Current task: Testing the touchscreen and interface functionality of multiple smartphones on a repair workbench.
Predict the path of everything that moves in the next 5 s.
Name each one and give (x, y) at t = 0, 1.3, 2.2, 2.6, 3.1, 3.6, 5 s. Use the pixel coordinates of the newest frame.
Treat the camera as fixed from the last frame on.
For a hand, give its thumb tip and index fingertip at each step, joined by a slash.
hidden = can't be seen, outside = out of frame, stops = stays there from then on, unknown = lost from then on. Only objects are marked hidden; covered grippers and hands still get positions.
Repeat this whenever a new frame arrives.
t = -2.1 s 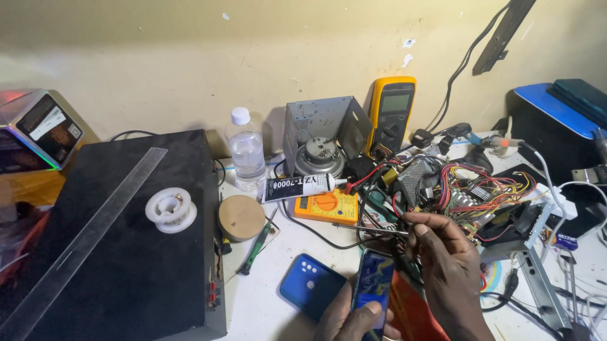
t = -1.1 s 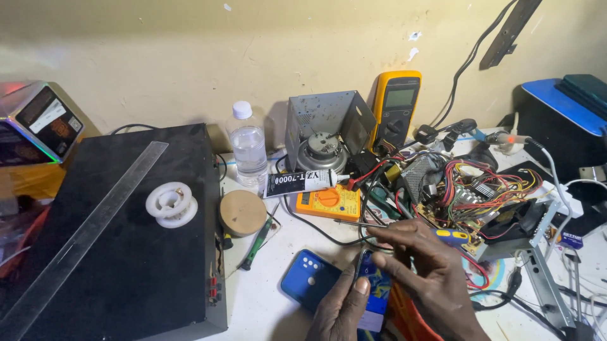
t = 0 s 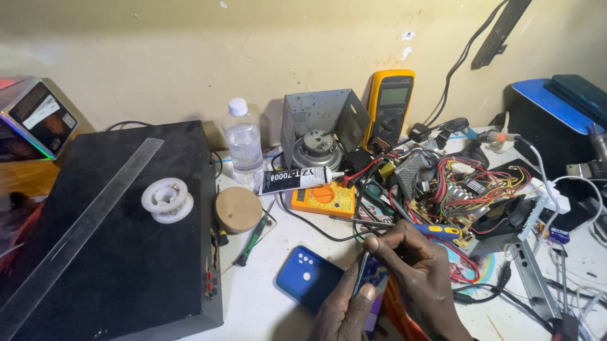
blue-edged smartphone: (368, 296) (355, 293) (316, 282) (310, 276) (309, 273) (298, 271) (306, 271)
left hand: (367, 282)/(368, 243) (335, 258)/(378, 278) (294, 238)/(326, 232) (287, 235)/(310, 236) (287, 232)/(315, 242) (273, 229)/(302, 233) (286, 231)/(324, 248)
right hand: (371, 241)/(374, 254) (397, 225)/(397, 235) (334, 336)/(316, 264) (329, 340)/(312, 295) (330, 331)/(309, 282) outside (318, 338)/(309, 315)

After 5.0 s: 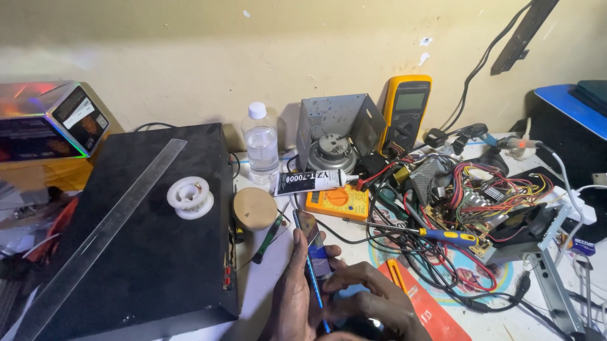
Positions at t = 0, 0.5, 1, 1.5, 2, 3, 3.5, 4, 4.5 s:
blue-edged smartphone: (317, 269) (318, 273) (331, 281) (336, 284) (357, 291) (356, 294) (312, 268) (314, 274) (318, 267)
left hand: (298, 231)/(335, 249) (284, 233)/(327, 237) (296, 242)/(349, 242) (308, 250)/(336, 266) (393, 327)/(385, 287) (349, 257)/(368, 263) (292, 230)/(332, 234) (304, 242)/(322, 234) (330, 246)/(323, 226)
right hand: (327, 333)/(320, 311) (359, 332)/(343, 328) (348, 310)/(323, 281) (348, 319)/(324, 290) (395, 257)/(383, 236) (399, 239)/(406, 262) (357, 291)/(355, 277) (349, 325)/(349, 309) (354, 326)/(346, 280)

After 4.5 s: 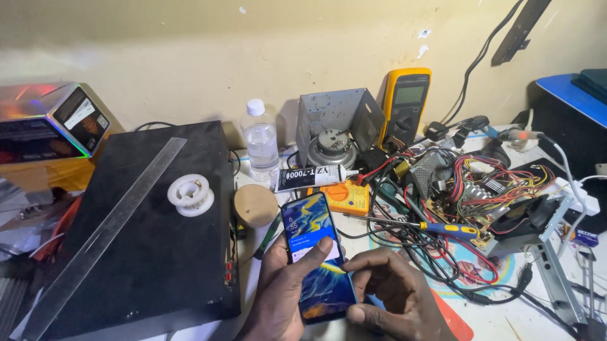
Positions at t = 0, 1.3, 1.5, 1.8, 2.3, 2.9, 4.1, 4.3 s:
blue-edged smartphone: (318, 258) (325, 267) (324, 268) (343, 284) (355, 289) (358, 289) (342, 291) (339, 294)
left hand: (328, 237)/(322, 218) (337, 239)/(335, 216) (321, 236)/(328, 223) (321, 237)/(318, 240) (376, 276)/(374, 247) (378, 272)/(375, 246) (306, 226)/(314, 240) (298, 220)/(304, 245)
right hand: (353, 314)/(345, 270) (359, 281)/(352, 249) (364, 268)/(358, 246) (353, 281)/(372, 209) (381, 249)/(373, 232) (382, 243)/(378, 235) (350, 267)/(357, 279) (347, 268)/(364, 283)

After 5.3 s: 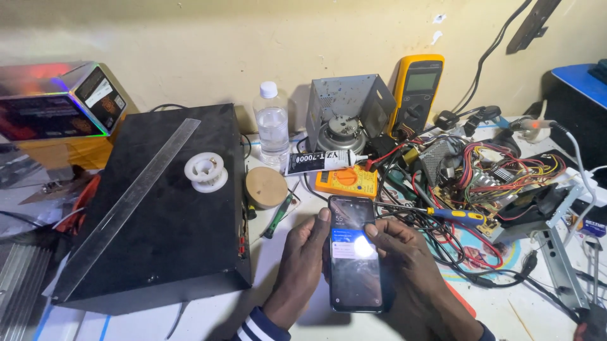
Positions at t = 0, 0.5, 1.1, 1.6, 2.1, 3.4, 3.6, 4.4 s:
blue-edged smartphone: (355, 254) (346, 270) (343, 279) (336, 287) (351, 269) (386, 243) (396, 236) (391, 231)
left hand: (326, 211)/(343, 233) (321, 208)/(321, 225) (322, 206)/(333, 218) (343, 223)/(339, 232) (274, 189)/(294, 202) (367, 243)/(373, 220) (380, 263)/(392, 243) (360, 237)/(360, 245)
right hand: (366, 228)/(380, 248) (353, 240)/(366, 255) (348, 248)/(362, 262) (340, 262)/(348, 274) (360, 242)/(371, 254) (397, 218)/(394, 229) (407, 212)/(405, 221) (406, 209)/(408, 219)

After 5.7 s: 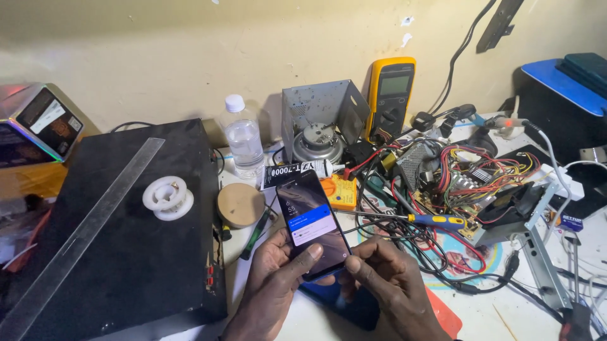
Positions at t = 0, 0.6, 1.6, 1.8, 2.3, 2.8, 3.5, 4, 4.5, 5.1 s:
blue-edged smartphone: (313, 224) (319, 228) (323, 227) (324, 228) (319, 229) (313, 229) (305, 241) (322, 256) (319, 254) (327, 259)
left hand: (320, 247)/(320, 228) (317, 247)/(325, 228) (320, 249)/(329, 229) (322, 251)/(331, 232) (325, 249)/(325, 230) (327, 248)/(317, 222) (322, 241)/(311, 231) (336, 261)/(328, 239) (336, 269)/(329, 245) (348, 275)/(336, 241)
right hand: (350, 260)/(347, 269) (366, 258)/(362, 241) (371, 253)/(376, 251) (371, 257)/(367, 229) (364, 256)/(359, 237) (349, 258)/(349, 237) (328, 291)/(339, 277) (358, 238)/(363, 247) (364, 251)/(373, 254) (360, 262)/(356, 227)

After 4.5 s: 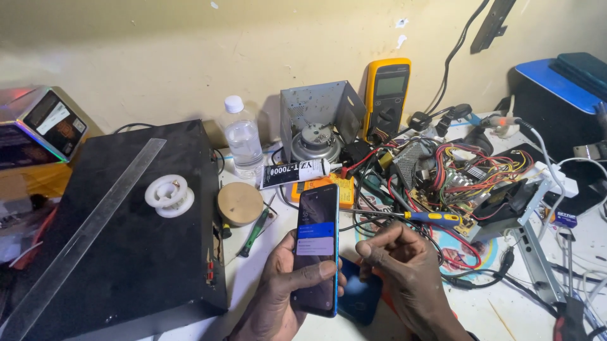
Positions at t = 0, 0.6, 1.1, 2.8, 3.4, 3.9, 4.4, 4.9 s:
blue-edged smartphone: (316, 250) (323, 255) (348, 270) (370, 280) (361, 278) (369, 282) (364, 286) (359, 289)
left hand: (331, 264)/(326, 242) (343, 270)/(332, 238) (363, 279)/(350, 254) unknown
right hand: (360, 248)/(369, 250) (356, 258)/(352, 224) (378, 230)/(374, 217) (362, 224)/(365, 247) (349, 247)/(343, 229) (367, 222)/(356, 230) (371, 227)/(372, 229) (356, 235)/(359, 241)

